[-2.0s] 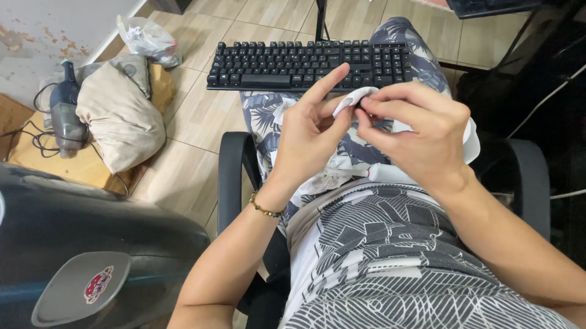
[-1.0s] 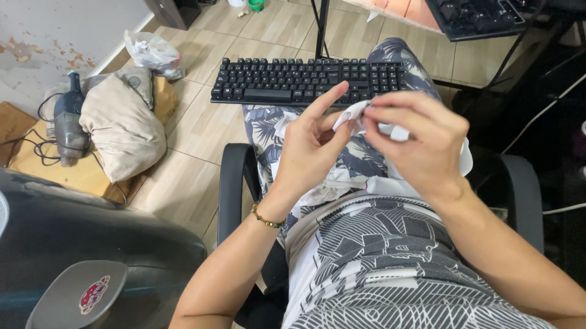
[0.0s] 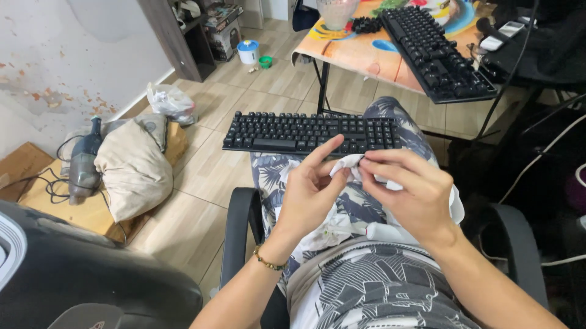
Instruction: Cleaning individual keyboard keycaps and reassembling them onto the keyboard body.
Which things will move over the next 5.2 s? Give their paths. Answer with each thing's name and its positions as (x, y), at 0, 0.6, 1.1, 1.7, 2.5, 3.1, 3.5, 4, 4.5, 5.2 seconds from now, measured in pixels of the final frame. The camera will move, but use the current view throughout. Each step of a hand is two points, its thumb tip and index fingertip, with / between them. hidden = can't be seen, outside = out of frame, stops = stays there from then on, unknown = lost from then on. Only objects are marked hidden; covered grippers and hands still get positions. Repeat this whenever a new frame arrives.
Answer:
black keycap: (362, 160) (388, 151) (405, 105) (409, 70) (462, 72) (424, 83) (421, 86) (417, 89) hidden hidden
small folded white tissue: (346, 164) (349, 165) (361, 108) (377, 56) (350, 29) stops
left hand: (343, 174)/(341, 140) (339, 174)/(337, 143) (364, 123)/(366, 103) (379, 72)/(386, 62) (365, 35)/(362, 9) (405, 74)/(406, 64) (398, 124)/(416, 82) (391, 110)/(412, 80) (390, 113)/(413, 76) (390, 116)/(405, 61)
right hand: (366, 164)/(363, 168) (386, 150)/(390, 150) (406, 120)/(412, 102) (412, 83)/(424, 58) (460, 85)/(474, 68) (435, 91)/(431, 79) (432, 92)/(425, 81) (433, 101)/(423, 89) (431, 97)/(420, 86) (451, 67)/(442, 47)

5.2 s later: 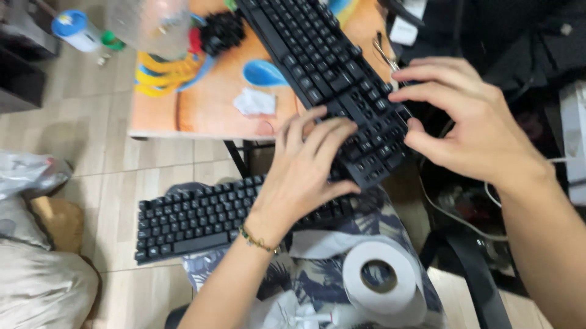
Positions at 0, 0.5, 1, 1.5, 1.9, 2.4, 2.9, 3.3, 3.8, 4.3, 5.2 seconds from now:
black keycap: hidden hidden (240, 50) (238, 72) (266, 88) (241, 53) (252, 52) (255, 48) (252, 56) (241, 60) (268, 202)
left hand: (353, 193)/(352, 124) (251, 127)/(234, 109) (227, 133)/(219, 122) (225, 118)/(216, 104) (258, 104)/(252, 78) (244, 67)/(238, 49) (251, 71)/(252, 45) (256, 57)/(258, 46) (251, 71)/(252, 48) (245, 71)/(248, 50) (272, 210)/(269, 195)
right hand: (415, 123)/(397, 99) (289, 73)/(280, 55) (252, 55)/(242, 41) (253, 80)/(244, 65) (290, 101)/(280, 81) (293, 84)/(279, 53) (289, 83)/(277, 60) (297, 88)/(293, 80) (298, 88)/(290, 68) (299, 99)/(289, 75) (341, 195)/(351, 178)

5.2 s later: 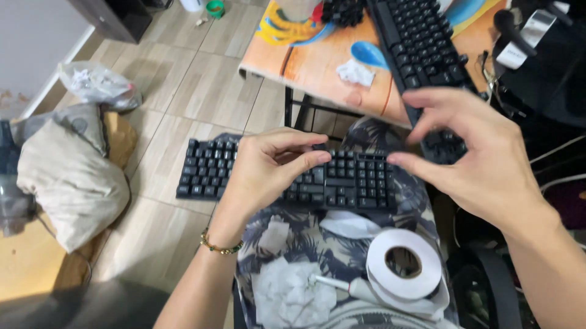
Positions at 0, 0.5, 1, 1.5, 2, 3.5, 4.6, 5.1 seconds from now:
black keycap: (320, 148) (290, 212) (299, 226) (290, 184) (286, 89) (287, 40) (294, 218) (288, 261)
white electric toothbrush: (368, 292) (336, 300) (348, 320) (394, 251) (380, 3) outside hidden (359, 305)
left hand: (322, 157)/(323, 142) (291, 226)/(292, 204) (297, 240)/(300, 213) (289, 199)/(293, 181) (286, 101)/(289, 85) (288, 50)/(288, 38) (284, 224)/(288, 213) (284, 273)/(286, 257)
right hand: (398, 163)/(416, 145) (351, 295)/(350, 291) (353, 316)/(338, 282) (381, 230)/(362, 223) (390, 42)/outside outside unknown

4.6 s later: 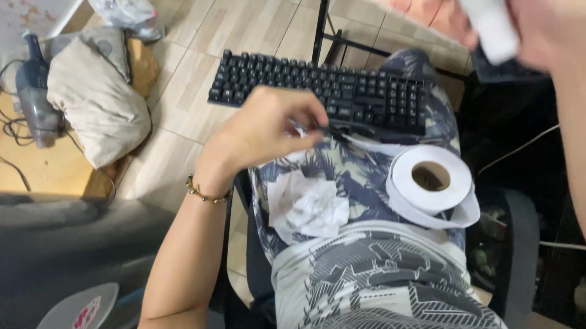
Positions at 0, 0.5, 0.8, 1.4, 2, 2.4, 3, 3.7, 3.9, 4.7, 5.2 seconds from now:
black keycap: (324, 131) (307, 189) (307, 183) (337, 184) (345, 168) (335, 160) (343, 170) (350, 166) (351, 169) (349, 171) (346, 173)
white electric toothbrush: hidden (382, 220) (377, 222) (425, 209) (405, 211) (400, 217) (413, 219) (403, 224) (415, 215) (407, 216) (406, 217)
left hand: (312, 137)/(318, 124) (301, 200)/(304, 186) (305, 197)/(304, 185) (333, 201)/(344, 168) (331, 174)/(339, 161) (326, 169)/(332, 155) (332, 177)/(335, 161) (342, 178)/(346, 157) (344, 184)/(347, 161) (341, 184)/(345, 160) (343, 189)/(349, 165)

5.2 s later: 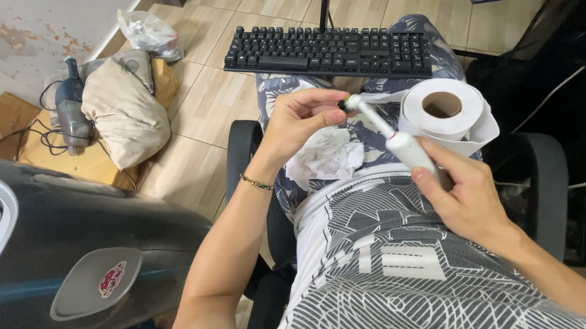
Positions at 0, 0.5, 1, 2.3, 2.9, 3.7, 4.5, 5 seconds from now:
black keycap: (343, 105) (342, 103) (339, 105) (343, 104) (340, 103) (317, 102) (328, 111) (345, 120)
white electric toothbrush: (406, 149) (406, 150) (401, 149) (411, 148) (400, 155) (387, 153) stops
left hand: (342, 120)/(345, 97) (341, 116)/(342, 95) (339, 118)/(342, 98) (338, 110)/(344, 95) (336, 112)/(338, 98) (315, 107)/(321, 94) (318, 123)/(320, 108) (317, 156)/(311, 129)
right hand: (420, 175)/(414, 140) (422, 176)/(416, 144) (414, 179)/(411, 145) (423, 175)/(422, 139) (415, 180)/(414, 143) (409, 165)/(404, 151) (335, 130)/(328, 104) (351, 131)/(344, 111)

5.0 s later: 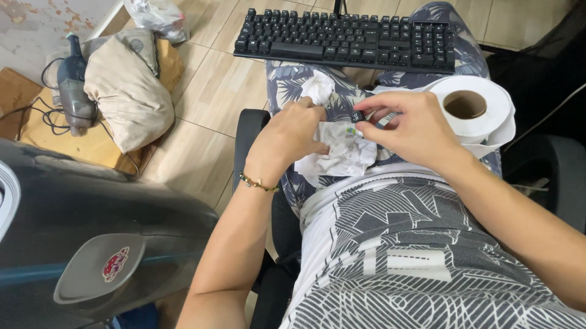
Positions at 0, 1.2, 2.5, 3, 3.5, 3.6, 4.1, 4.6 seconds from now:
black keycap: (358, 116) (346, 88) (352, 88) hidden hidden hidden hidden hidden
white electric toothbrush: (404, 152) (404, 152) (404, 152) (404, 152) (408, 138) (412, 138) (420, 132) (416, 135)
large crumpled white tissue wad: (337, 153) (315, 96) (328, 103) (311, 123) (336, 142) stops
small crumpled white tissue scrap: (318, 88) (318, 88) (318, 88) (318, 88) (318, 88) (318, 88) (338, 80) hidden
left hand: (325, 152)/(320, 124) (322, 93)/(315, 81) (323, 102)/(330, 93) (308, 120)/(300, 94) (339, 146)/(322, 110) (347, 135)/(324, 98) (325, 94)/(334, 85) (344, 144)/(348, 139)
right hand: (364, 128)/(358, 107) (343, 98)/(347, 76) (364, 93)/(360, 80) (370, 108)/(373, 109) (404, 150)/(411, 140) (404, 152)/(411, 139) (408, 145)/(420, 135) (404, 145)/(416, 133)

